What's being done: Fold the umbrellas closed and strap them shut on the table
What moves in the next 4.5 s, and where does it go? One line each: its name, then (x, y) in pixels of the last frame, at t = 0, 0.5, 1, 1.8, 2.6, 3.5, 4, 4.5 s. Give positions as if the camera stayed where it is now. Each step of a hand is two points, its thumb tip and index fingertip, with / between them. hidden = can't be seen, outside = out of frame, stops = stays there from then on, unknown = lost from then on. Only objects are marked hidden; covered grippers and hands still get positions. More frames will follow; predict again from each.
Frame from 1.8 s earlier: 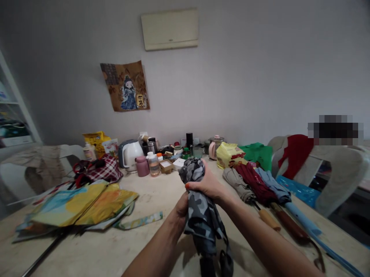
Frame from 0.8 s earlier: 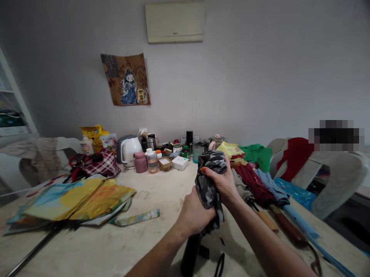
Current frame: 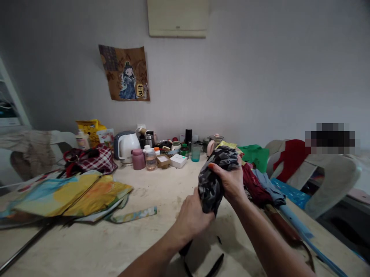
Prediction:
grey camouflage folding umbrella: (210, 192) (216, 200) (214, 198) (209, 216) (213, 205) (207, 194) (216, 191) (217, 189)
left hand: (210, 214)/(206, 197) (222, 223)/(222, 208) (216, 213)/(212, 197) (188, 180)/(186, 187) (208, 209)/(221, 217) (216, 214)/(210, 203) (219, 212)/(218, 218) (222, 221)/(215, 215)
right hand: (210, 164)/(224, 151) (222, 162)/(224, 160) (208, 169)/(214, 163) (202, 178)/(204, 174) (213, 167)/(214, 165) (206, 168)/(214, 164) (217, 166)/(214, 165) (218, 167)/(219, 164)

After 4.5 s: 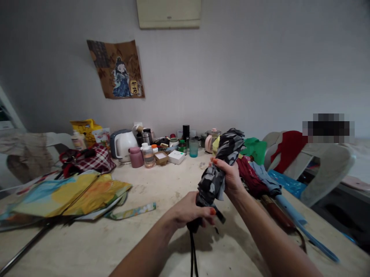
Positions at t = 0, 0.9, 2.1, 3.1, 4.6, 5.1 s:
grey camouflage folding umbrella: (213, 182) (209, 186) (200, 190) (204, 196) (179, 191) (191, 197)
left hand: (218, 212)/(212, 207) (212, 205)/(209, 197) (204, 214)/(203, 207) (191, 228)/(216, 225) (161, 194)/(197, 209) unknown
right hand: (213, 160)/(215, 158) (204, 165)/(208, 166) unknown

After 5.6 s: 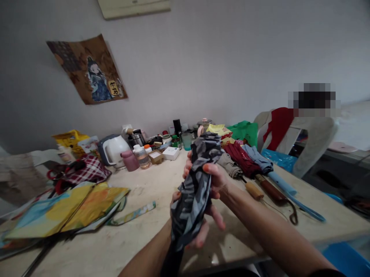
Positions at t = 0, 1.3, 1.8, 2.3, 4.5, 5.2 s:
grey camouflage folding umbrella: (194, 196) (192, 172) (184, 185) (171, 185) (211, 200) (184, 187)
right hand: (206, 165)/(191, 159) (182, 168)/(186, 164) (174, 180)/(176, 177) (174, 181)/(177, 184) (175, 169)/(173, 168) (187, 182)/(188, 185)

